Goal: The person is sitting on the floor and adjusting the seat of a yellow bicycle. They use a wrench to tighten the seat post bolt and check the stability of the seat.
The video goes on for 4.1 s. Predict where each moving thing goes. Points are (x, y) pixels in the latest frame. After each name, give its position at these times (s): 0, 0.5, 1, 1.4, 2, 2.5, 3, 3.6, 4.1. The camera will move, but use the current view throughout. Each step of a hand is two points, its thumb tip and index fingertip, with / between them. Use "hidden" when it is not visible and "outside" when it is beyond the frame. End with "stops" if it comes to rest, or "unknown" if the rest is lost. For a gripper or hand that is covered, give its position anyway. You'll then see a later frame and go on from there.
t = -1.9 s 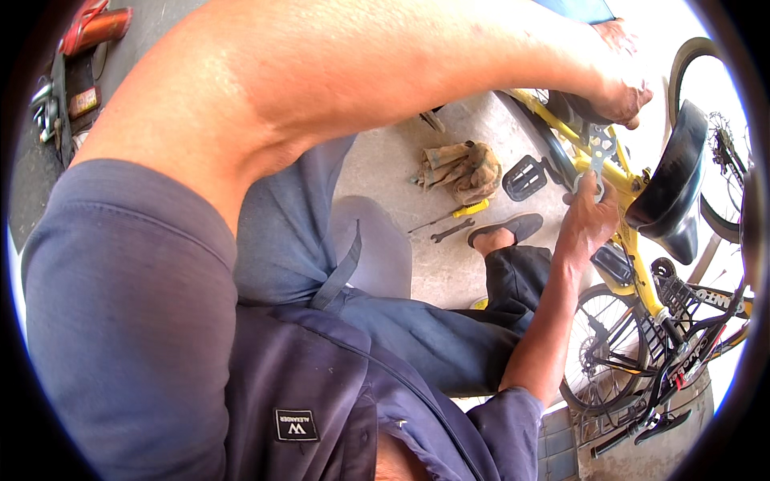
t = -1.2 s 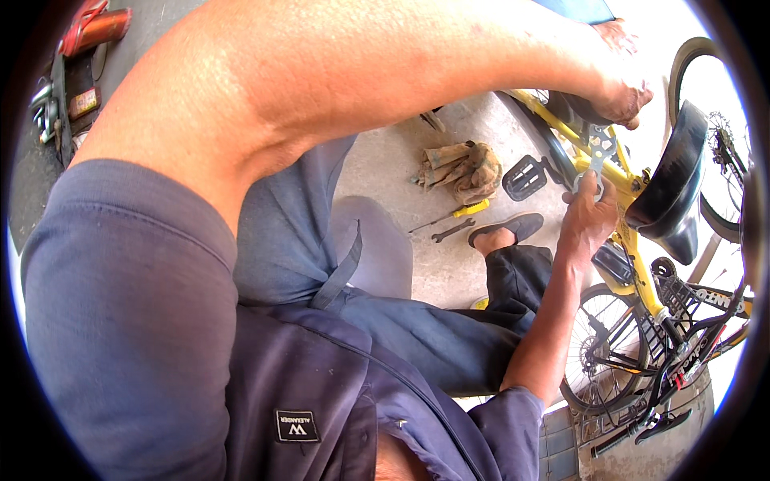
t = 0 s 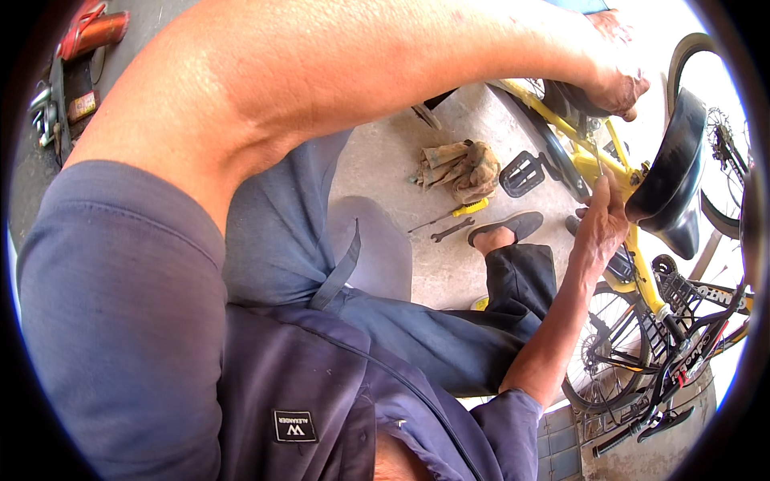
flat silver multi-hole wrench: (599, 166) (599, 166) (598, 166) (598, 163) (591, 171) (595, 188) (582, 181) (619, 209) (610, 172)
left hand: (632, 117)/(622, 83) (631, 115)/(621, 81) (632, 117)/(621, 81) (628, 115)/(621, 81) (631, 107)/(627, 76) (632, 102)/(628, 82) (627, 103)/(636, 83) (607, 106)/(617, 72) (618, 108)/(629, 85)
right hand: (603, 178)/(604, 169) (598, 181)/(611, 168) (595, 181)/(607, 169) (591, 177)/(605, 169) (585, 187)/(603, 178) (594, 201)/(612, 188) (583, 199)/(596, 188) (612, 205)/(620, 196) (606, 186)/(614, 184)

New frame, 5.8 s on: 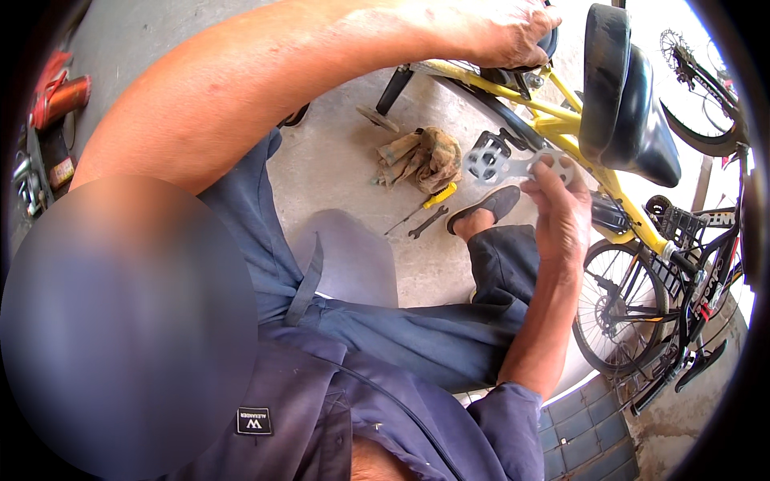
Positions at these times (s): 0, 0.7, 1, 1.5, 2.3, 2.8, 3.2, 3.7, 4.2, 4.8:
flat silver multi-hole wrench: (519, 167) (544, 152) (556, 136) (563, 123) (564, 116) (559, 115) (553, 123) (546, 120) (546, 115) (566, 121)
left hand: (540, 51)/(542, 9) (540, 37)/(544, 10) (543, 43)/(556, 17) (544, 44)/(554, 19) (540, 40)/(545, 18) (549, 51)/(560, 21) (541, 45)/(548, 11) (541, 48)/(545, 14) (548, 52)/(552, 17) (546, 39)/(554, 14)
right hand: (542, 166)/(549, 152) (547, 146)/(541, 130) (562, 137)/(557, 134) (563, 125)/(567, 122) (566, 126)/(569, 129) (567, 124)/(567, 128) (568, 139)/(561, 132) (562, 145)/(547, 137) (560, 144)/(552, 135) (580, 134)/(572, 135)

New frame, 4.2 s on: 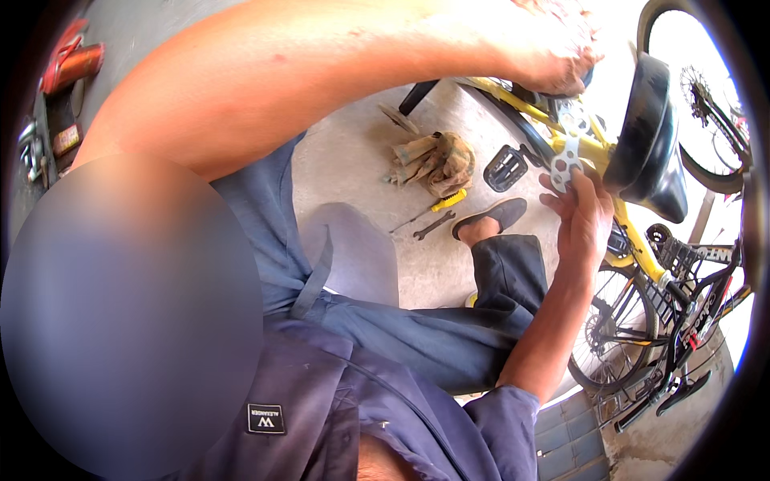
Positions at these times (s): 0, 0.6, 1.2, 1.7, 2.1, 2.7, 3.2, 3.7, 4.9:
flat silver multi-hole wrench: (570, 144) (587, 152) (584, 146) (575, 145) (584, 149) (567, 178) (557, 169) (553, 165) (583, 168)
right hand: (579, 174)/(572, 164) (598, 167)/(590, 167) (584, 157)/(587, 156) (571, 154)/(571, 149) (589, 157)/(582, 154) (573, 197)/(573, 185) (556, 190)/(558, 174) (559, 180)/(560, 175) (621, 181)/(607, 178)

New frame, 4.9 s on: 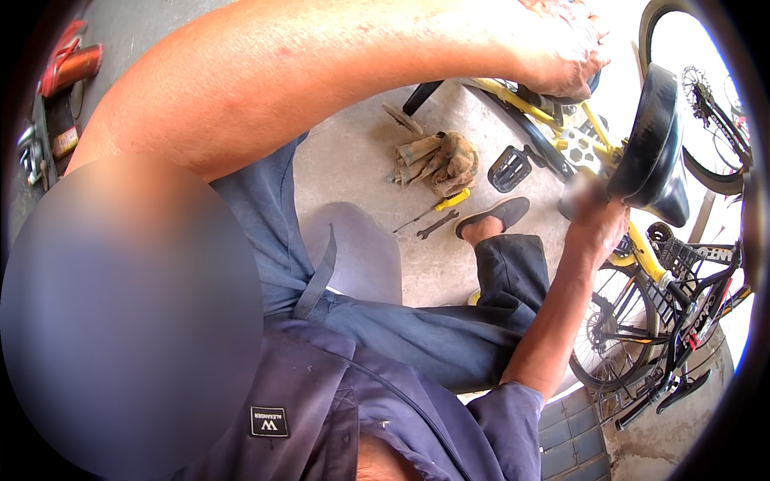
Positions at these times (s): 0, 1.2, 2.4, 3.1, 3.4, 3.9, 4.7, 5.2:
flat silver multi-hole wrench: (586, 166) (582, 149) (583, 146) (588, 146) (592, 147) (592, 149) (601, 159) (599, 158)
right hand: (624, 179)/(610, 176) (590, 166)/(578, 170) (595, 157)/(582, 159) (598, 151)/(590, 151) (598, 151)/(593, 155) (599, 155)/(593, 162) (618, 171)/(607, 174) (613, 167)/(603, 165)

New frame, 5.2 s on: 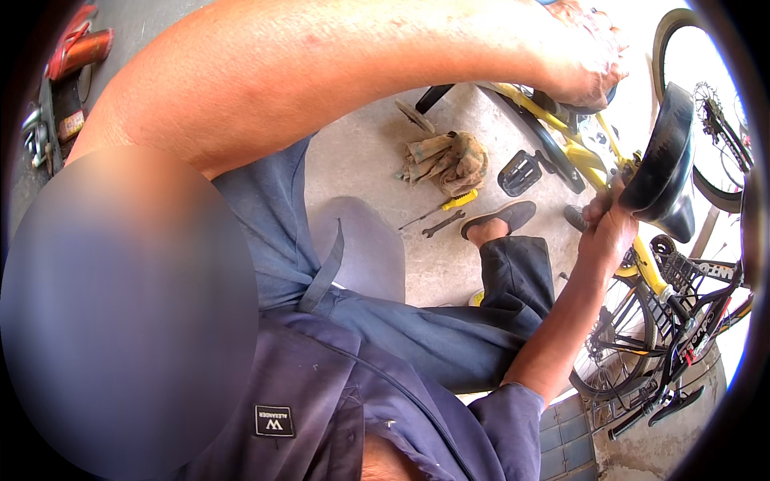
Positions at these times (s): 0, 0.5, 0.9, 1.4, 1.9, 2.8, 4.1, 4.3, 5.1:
flat silver multi-hole wrench: (609, 167) (602, 164) (601, 164) (560, 201) (539, 201) (535, 190) (587, 172) (588, 170) (592, 178)
left hand: (607, 81)/(611, 63) (605, 91)/(609, 71) (604, 82)/(607, 62) (596, 92)/(601, 60) (599, 93)/(606, 61) (595, 89)/(605, 56) (597, 96)/(608, 69) (601, 85)/(609, 62) (602, 84)/(608, 68)
right hand: (622, 177)/(612, 175) (618, 179)/(609, 177) (625, 186)/(611, 179) (578, 197)/(576, 191) (546, 191)/(537, 181) (532, 190)/(536, 168) (581, 167)/(594, 158) (586, 165)/(594, 158) (598, 163)/(591, 155)

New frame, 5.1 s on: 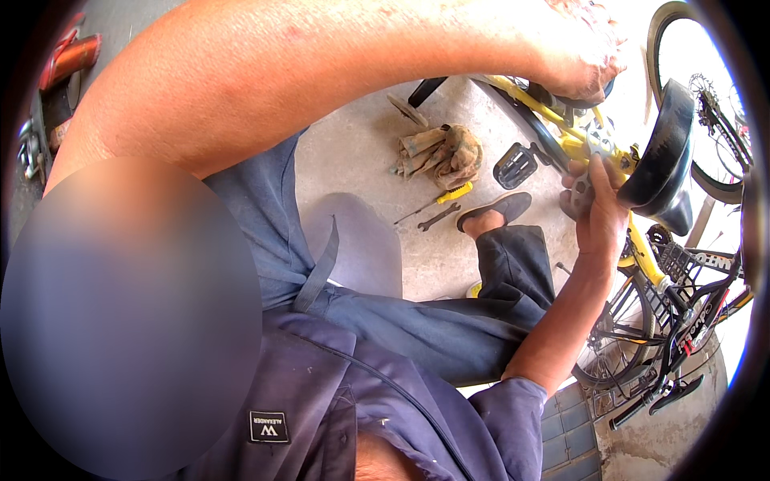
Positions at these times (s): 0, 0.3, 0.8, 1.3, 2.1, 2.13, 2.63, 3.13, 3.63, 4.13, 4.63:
flat silver multi-hole wrench: (590, 171) (586, 156) (594, 158) (586, 156) (593, 147) (594, 148) (596, 147) (583, 142) (584, 140) (595, 148) (605, 149)
right hand: (595, 157)/(588, 148) (567, 154)/(594, 148) (586, 162)/(586, 157) (593, 145)/(576, 144) (598, 150)/(593, 147) (599, 150)/(593, 147) (601, 147)/(598, 151) (582, 148)/(571, 152) (583, 145)/(575, 148) (591, 150)/(594, 152) (612, 156)/(605, 166)

